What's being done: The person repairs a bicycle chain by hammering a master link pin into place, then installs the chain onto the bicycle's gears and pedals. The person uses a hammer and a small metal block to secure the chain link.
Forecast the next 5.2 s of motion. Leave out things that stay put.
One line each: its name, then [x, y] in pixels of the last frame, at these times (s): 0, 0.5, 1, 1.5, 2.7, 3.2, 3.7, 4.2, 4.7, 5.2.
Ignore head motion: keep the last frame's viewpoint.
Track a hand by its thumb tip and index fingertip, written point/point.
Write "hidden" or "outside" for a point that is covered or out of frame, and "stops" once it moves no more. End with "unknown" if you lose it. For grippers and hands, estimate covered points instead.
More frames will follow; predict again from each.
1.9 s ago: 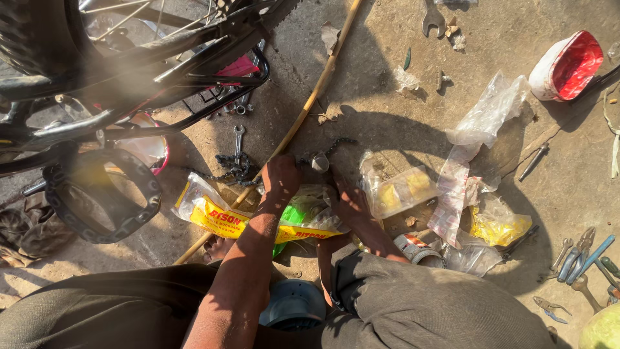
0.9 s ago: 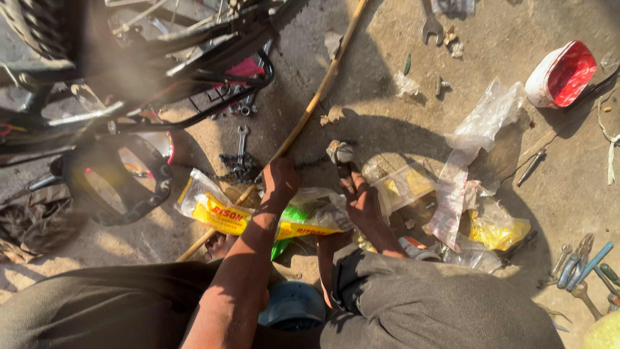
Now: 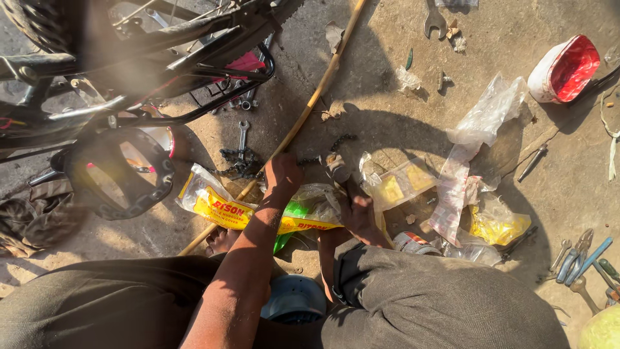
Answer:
small hammer: [339, 173] [365, 162] [381, 158] stops
bicycle chain: [304, 162] [306, 161] [277, 173] [274, 166] [309, 144] stops
yellow and clear Ritson plastic packet: [244, 215] [244, 215] [243, 218] hidden [287, 223] stops
left hand: [297, 165]/[294, 161] [297, 161]/[296, 152] [316, 161]/[317, 157] [311, 157]/[310, 150] [306, 148]/[301, 145] stops
right hand: [339, 191]/[340, 181] [362, 181]/[374, 168] [314, 249]/[314, 239] [281, 254]/[284, 249] [333, 156]/[332, 150] [334, 153]/[331, 146] [335, 158]/[330, 146] [338, 159]/[334, 138] [333, 155]/[328, 138] [371, 180]/[390, 167]

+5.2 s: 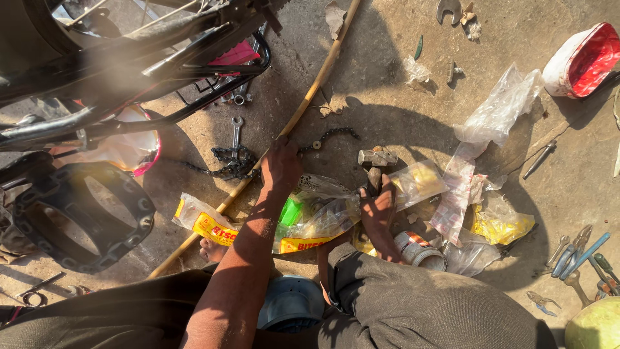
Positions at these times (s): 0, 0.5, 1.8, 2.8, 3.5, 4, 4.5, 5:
small hammer: [376, 164] [342, 153] [361, 166] [326, 152] [328, 139] [352, 155] [361, 167] [376, 187]
bicycle chain: [302, 149] [302, 152] [318, 144] [302, 149] [302, 148] [308, 150] [338, 137] [416, 233]
left hand: [300, 155]/[296, 151] [300, 157]/[296, 152] [309, 157]/[310, 150] [301, 157]/[298, 153] [301, 160]/[297, 154] [301, 156]/[298, 149] [339, 153]/[337, 142] [393, 275]/[409, 242]
right hand: [366, 184]/[386, 170] [348, 190]/[349, 169] [355, 189]/[360, 174] [330, 171]/[334, 168] [330, 172]/[331, 158] [361, 175]/[366, 165] [343, 143]/[338, 129] [466, 253]/[437, 204]

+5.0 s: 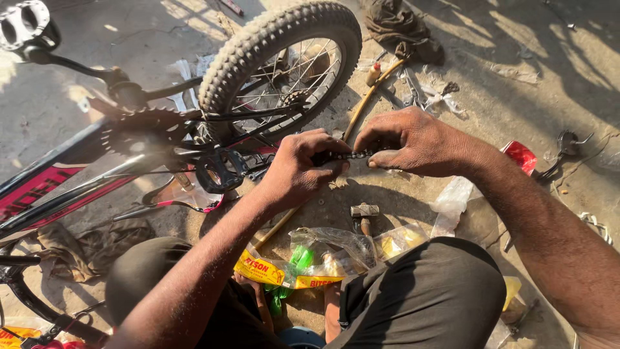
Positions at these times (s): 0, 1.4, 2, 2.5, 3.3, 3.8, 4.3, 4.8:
bicycle chain: [351, 154] [211, 98] [237, 142] [242, 154] [245, 149] [244, 149] [243, 150] [246, 145]
left hand: [343, 169]/[347, 155] [124, 140]/[105, 133] [94, 116]/[79, 125] [80, 134]/[84, 136] [85, 137]/[99, 149] [97, 169]/[98, 165] [180, 102]/[145, 110] [168, 94]/[140, 117]
right hand: [372, 165]/[360, 149] [306, 78]/[307, 65] [314, 108]/[313, 96] [306, 141]/[301, 129] [303, 138]/[297, 125] [300, 137]/[294, 124] stops

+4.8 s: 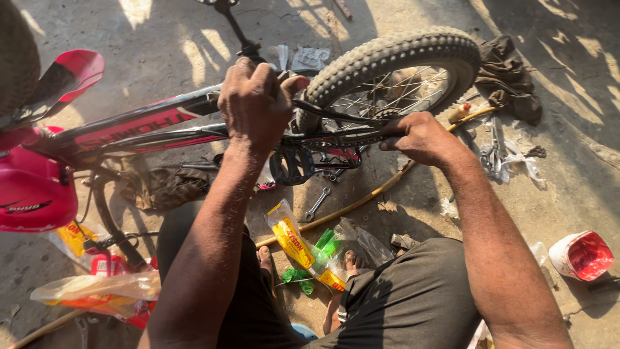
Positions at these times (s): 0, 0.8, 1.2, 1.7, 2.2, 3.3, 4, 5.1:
bicycle chain: [339, 142] [351, 145] [326, 117] [306, 88] [309, 89] [315, 94] [314, 92] [456, 198]
left hand: [300, 77]/[271, 90] [316, 104]/[298, 97] [307, 135]/[306, 123] [239, 102]/[229, 90] [243, 105]/[232, 92] [222, 107]/[219, 96] [228, 111]/[218, 92] [393, 208]/[393, 199]
right hand: [384, 150]/[378, 137] [373, 152]/[369, 135] [348, 118]/[348, 104] [376, 91]/[379, 79] [381, 92]/[383, 81] [400, 105]/[398, 95] [392, 106]/[390, 96] [553, 164]/[559, 150]

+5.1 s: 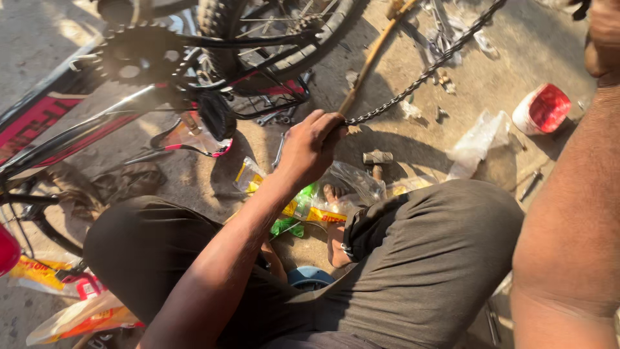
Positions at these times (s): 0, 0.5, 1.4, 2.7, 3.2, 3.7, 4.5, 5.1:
small hammer: [378, 162] [378, 162] [368, 165] [339, 156] [352, 149] [369, 158] [376, 152] [376, 152]
bicycle chain: [397, 99] [360, 143] [334, 150] [350, 142] [331, 159] stops
small metal nut: hidden hidden [325, 146] [325, 146] [325, 146] [325, 146] [345, 152] [333, 150]
left hand: [337, 132]/[335, 123] [327, 154]/[326, 152] [324, 161]/[322, 160] [326, 164]/[319, 166] stops
right hand: [487, 23]/[491, 5] [435, 124]/[437, 119] [361, 191]/[369, 185] [349, 181]/[353, 172] [352, 172]/[358, 163] [375, 177]/[380, 170] [345, 156]/[348, 156] [344, 166]/[337, 150]

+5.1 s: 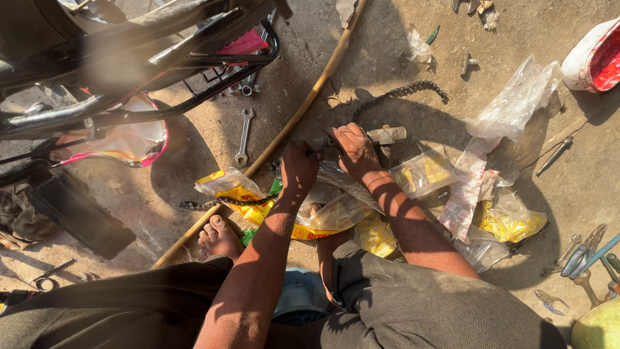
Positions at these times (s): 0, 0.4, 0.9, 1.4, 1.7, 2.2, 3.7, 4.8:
small hammer: [387, 139] [387, 139] [387, 139] [382, 141] [354, 158] [380, 154] [341, 161] [351, 156]
bicycle chain: [324, 145] [322, 149] [321, 150] [337, 135] [323, 147] [329, 145] [347, 132] [341, 141]
left hand: [319, 154]/[311, 155] [319, 155]/[311, 155] [319, 155]/[311, 155] [319, 154]/[310, 153] [315, 155]/[310, 153] [320, 155]/[311, 155] [319, 156]/[311, 155] [328, 166]/[322, 160]
right hand: [344, 152]/[334, 133] [346, 151]/[332, 125] [341, 147]/[340, 122] [377, 164]/[387, 151] [349, 171]/[355, 163] [369, 165]/[372, 162] [349, 178]/[354, 170] [356, 175]/[366, 173]

